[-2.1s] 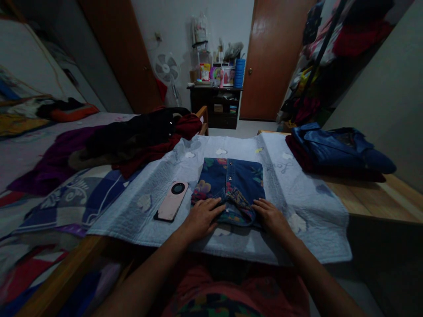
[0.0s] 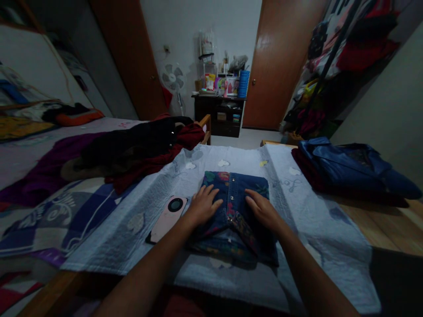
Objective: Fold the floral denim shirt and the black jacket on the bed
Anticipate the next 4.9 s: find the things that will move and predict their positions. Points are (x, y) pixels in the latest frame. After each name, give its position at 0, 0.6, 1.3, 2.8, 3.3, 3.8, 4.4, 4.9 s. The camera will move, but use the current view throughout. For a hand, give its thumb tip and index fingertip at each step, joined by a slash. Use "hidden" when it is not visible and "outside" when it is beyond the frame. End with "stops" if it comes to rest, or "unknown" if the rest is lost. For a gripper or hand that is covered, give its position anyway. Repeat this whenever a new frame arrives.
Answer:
floral denim shirt: (233, 210) (233, 210) (233, 210) (232, 210) (232, 211) (233, 209) (232, 199) (229, 199)
left hand: (222, 203)/(221, 192) (233, 184)/(226, 174) (232, 187)/(224, 175) (206, 201)/(199, 186) unknown
right hand: (247, 198)/(242, 191) (240, 185)/(246, 177) unknown

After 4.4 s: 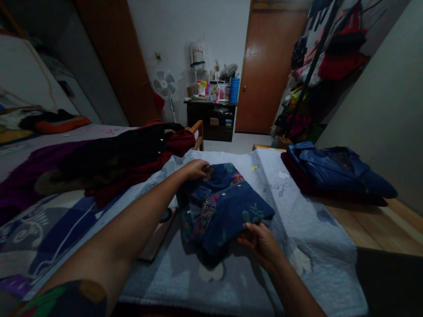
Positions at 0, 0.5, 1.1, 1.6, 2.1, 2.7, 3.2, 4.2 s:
left hand: (205, 177)/(208, 174) (204, 180)/(204, 177) (195, 179)/(192, 174) (183, 196)/(182, 192) (207, 265)/(211, 251) (183, 244)/(191, 234) (186, 234)/(183, 225) (179, 237)/(181, 226)
right hand: (245, 223)/(246, 218) (233, 233)/(231, 231) (219, 234)/(221, 228) (213, 227)/(213, 224) (216, 223)/(213, 221) (207, 252)/(208, 228) (213, 229)/(204, 222) (209, 251)/(201, 238)

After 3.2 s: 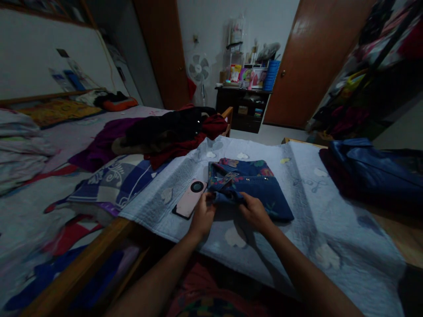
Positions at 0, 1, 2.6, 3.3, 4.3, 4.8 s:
floral denim shirt: (247, 188) (244, 188) (247, 187) (245, 199) (243, 208) (242, 209)
left hand: (217, 204)/(215, 197) (213, 204)/(213, 197) (235, 197)/(233, 191) (218, 165)/(224, 166) (218, 208)/(214, 194) (239, 186)/(240, 173)
right hand: (242, 206)/(233, 198) (237, 222)/(230, 210) (252, 161)/(247, 160) (268, 187)/(265, 184) (276, 211)/(271, 198) (261, 186)/(260, 176)

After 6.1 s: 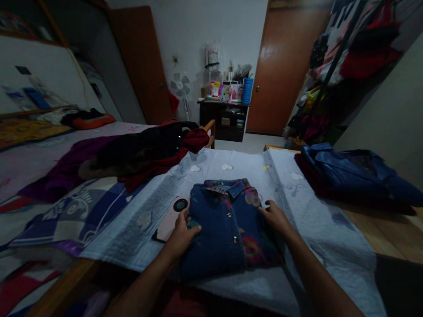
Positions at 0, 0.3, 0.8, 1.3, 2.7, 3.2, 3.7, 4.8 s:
floral denim shirt: (228, 225) (228, 225) (228, 224) (242, 212) (381, 146) (368, 167) (362, 171) (361, 172)
left hand: (198, 224)/(190, 208) (201, 220)/(195, 211) (208, 223)/(205, 211) (220, 208)/(217, 196) (357, 139)/(347, 117) (345, 163)/(343, 163) (350, 177)/(334, 172) (345, 179)/(340, 169)
right hand: (259, 207)/(263, 203) (255, 212)/(255, 209) (256, 218)/(252, 202) (276, 204)/(270, 182) outside unknown

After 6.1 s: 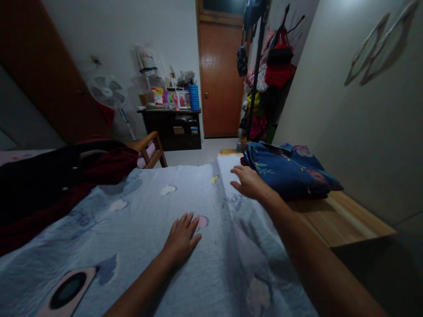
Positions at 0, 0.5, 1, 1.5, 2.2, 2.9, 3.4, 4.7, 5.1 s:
black jacket: (43, 178) (43, 178) (43, 178) (43, 178) (43, 178) (43, 178) (43, 178) (43, 178) outside
left hand: (198, 235)/(199, 219) (159, 267)/(164, 243) (158, 269)/(160, 245) (158, 269)/(159, 246) (157, 269)/(159, 246) (157, 270)/(157, 247) (156, 271)/(157, 247) outside outside
right hand: (232, 183)/(229, 173) (184, 240)/(186, 224) (186, 238)/(186, 227) (180, 224)/(178, 223) (190, 222)/(189, 224) (169, 235)/(176, 244) unknown

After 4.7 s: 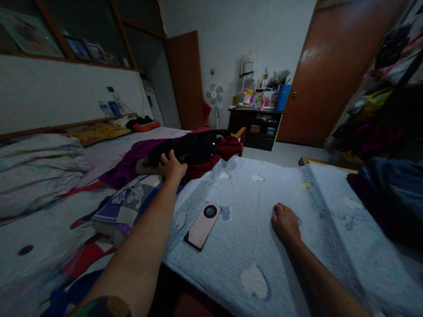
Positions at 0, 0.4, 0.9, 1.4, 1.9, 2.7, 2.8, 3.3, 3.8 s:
black jacket: (185, 148) (185, 147) (194, 146) (190, 146) (189, 146) (195, 145) (197, 147) (210, 162) (213, 170)
left hand: (186, 165)/(173, 152) (174, 163)/(170, 153) (182, 149)/(180, 140) (206, 159)/(201, 144) (199, 166)/(196, 146) (208, 155)/(208, 145) (214, 160)/(215, 149) (238, 202)/(247, 192) (250, 230)/(259, 218)
right hand: (277, 214)/(275, 209) (277, 213)/(275, 208) (277, 213)/(275, 208) (277, 213)/(275, 208) (276, 213)/(274, 208) (277, 214)/(275, 208) (277, 214)/(275, 208) (262, 214)/(266, 199) (250, 203)/(245, 197)

